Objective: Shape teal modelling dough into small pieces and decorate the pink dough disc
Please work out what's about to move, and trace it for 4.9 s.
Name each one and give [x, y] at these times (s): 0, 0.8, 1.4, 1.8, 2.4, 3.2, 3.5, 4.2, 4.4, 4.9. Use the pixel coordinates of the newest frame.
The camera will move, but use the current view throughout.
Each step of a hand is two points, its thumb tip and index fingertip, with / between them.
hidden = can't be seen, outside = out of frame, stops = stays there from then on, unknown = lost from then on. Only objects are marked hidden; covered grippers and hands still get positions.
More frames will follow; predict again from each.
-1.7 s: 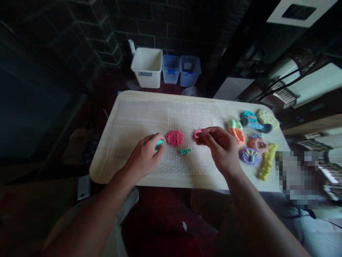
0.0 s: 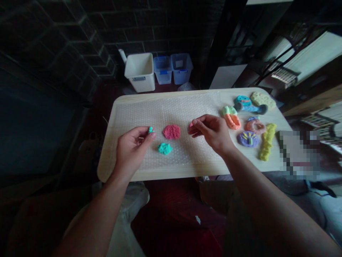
strip of teal dough beads: [151, 131] [154, 133] [159, 129] [156, 129] stops
left hand: [156, 133]/[154, 130] [160, 129]/[157, 128] [164, 132]/[160, 129] [161, 131]/[158, 128] stops
right hand: [192, 120]/[194, 125] [181, 122]/[186, 129] [177, 124]/[179, 130] [175, 122]/[172, 126] [175, 125]/[178, 126] [177, 122]/[175, 127] [177, 124]/[176, 125] [175, 125]/[178, 133] [175, 124]/[171, 127] [172, 136]/[180, 133]

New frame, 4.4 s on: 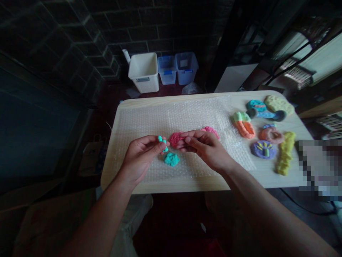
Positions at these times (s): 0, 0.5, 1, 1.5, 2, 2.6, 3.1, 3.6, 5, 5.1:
strip of teal dough beads: [163, 142] [163, 142] [163, 142] [165, 142] [167, 142] [167, 143] [167, 143] [169, 144] [174, 147] [174, 147]
left hand: [169, 144]/[165, 140] [170, 144]/[166, 140] [169, 144]/[166, 140] [171, 144]/[168, 141] [173, 144]/[170, 142] [174, 144]/[171, 141] [174, 145]/[171, 142] [175, 146]/[172, 144] [180, 153]/[176, 146] [182, 154]/[177, 146]
right hand: [185, 138]/[180, 139] [182, 152]/[190, 147] [186, 141]/[181, 138] [187, 143]/[190, 141] [187, 140]/[188, 144] [185, 145]/[186, 142] [184, 148]/[190, 145] [186, 144]/[189, 144] [181, 147]/[182, 145] [180, 148]/[180, 147]

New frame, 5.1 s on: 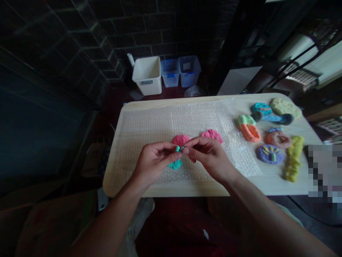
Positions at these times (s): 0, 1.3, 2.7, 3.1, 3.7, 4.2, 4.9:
strip of teal dough beads: [178, 150] [180, 150] [181, 150] [182, 150] [185, 153] [185, 160] [187, 153]
left hand: [186, 157]/[180, 149] [185, 153]/[180, 149] [184, 151]/[181, 148] [186, 153]/[181, 146] [188, 153]/[181, 146] [190, 157]/[182, 148] [184, 151]/[177, 143]
right hand: [184, 151]/[184, 150] [183, 153]/[183, 152] [185, 151]/[185, 153] [184, 152]/[183, 151] [188, 149]/[185, 147] [185, 154]/[185, 156] [190, 152]/[188, 142]

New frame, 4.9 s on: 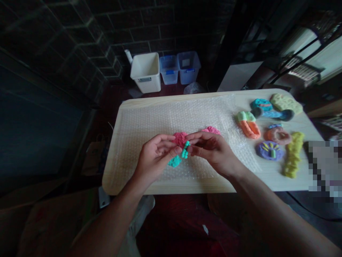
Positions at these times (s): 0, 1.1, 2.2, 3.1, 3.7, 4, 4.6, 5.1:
teal dough lump: [175, 161] [176, 166] [173, 169] [168, 157] [166, 150] [172, 158] [173, 164] [173, 164]
strip of teal dough beads: [185, 150] hidden hidden hidden [193, 160] stops
left hand: [182, 148]/[175, 140] [181, 154]/[185, 153] [179, 151]/[182, 160] [182, 155]/[185, 151] [165, 143]/[169, 149] [178, 157]/[179, 154] [179, 168]/[179, 158] [196, 161]/[192, 157]
right hand: [188, 149]/[186, 139] [188, 163]/[177, 157] [182, 168]/[182, 170] [183, 166]/[185, 168] [203, 143]/[205, 137] [203, 143]/[205, 143] [201, 143]/[207, 147] [204, 143]/[210, 146]

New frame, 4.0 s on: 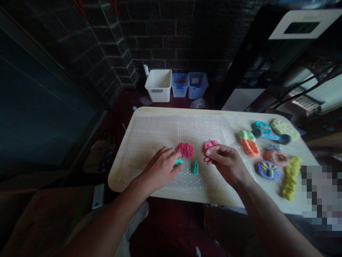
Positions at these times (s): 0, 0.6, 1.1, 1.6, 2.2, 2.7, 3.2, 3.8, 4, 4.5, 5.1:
strip of teal dough beads: [196, 168] [196, 168] [197, 167] [202, 167] [191, 155] stops
left hand: [182, 164]/[183, 161] [182, 174]/[183, 165] [198, 169]/[195, 166] [198, 166]/[201, 167] [192, 154]/[192, 153] stops
right hand: [207, 152]/[209, 153] [205, 152]/[210, 157] [208, 153]/[213, 156] [214, 147]/[211, 148] [210, 150]/[205, 148] [212, 152]/[209, 162] [209, 155]/[203, 156] [209, 159]/[209, 161] [207, 160]/[208, 157] [207, 159]/[210, 157] [206, 157]/[206, 154]

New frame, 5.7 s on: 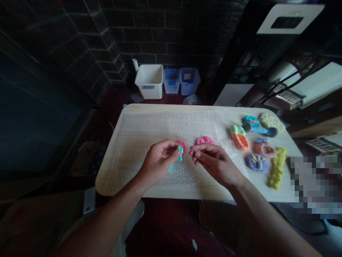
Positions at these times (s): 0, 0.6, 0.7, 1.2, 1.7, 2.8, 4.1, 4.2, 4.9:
strip of teal dough beads: [180, 153] [185, 157] [185, 157] [187, 158] [186, 158] [185, 168] [191, 160] stops
left hand: [184, 150]/[183, 150] [189, 156]/[189, 153] [188, 156]/[189, 151] [190, 157]/[189, 156] [189, 156]/[189, 155] [190, 165]/[189, 150] [193, 165]/[191, 158] [194, 166]/[190, 158] [191, 167]/[192, 158]
right hand: [196, 153]/[193, 149] [196, 152]/[195, 147] [196, 151]/[196, 149] [191, 154]/[189, 154] [193, 153]/[189, 150] [192, 170]/[185, 157] [193, 170]/[190, 161] [194, 169]/[191, 162] [194, 170]/[194, 162]

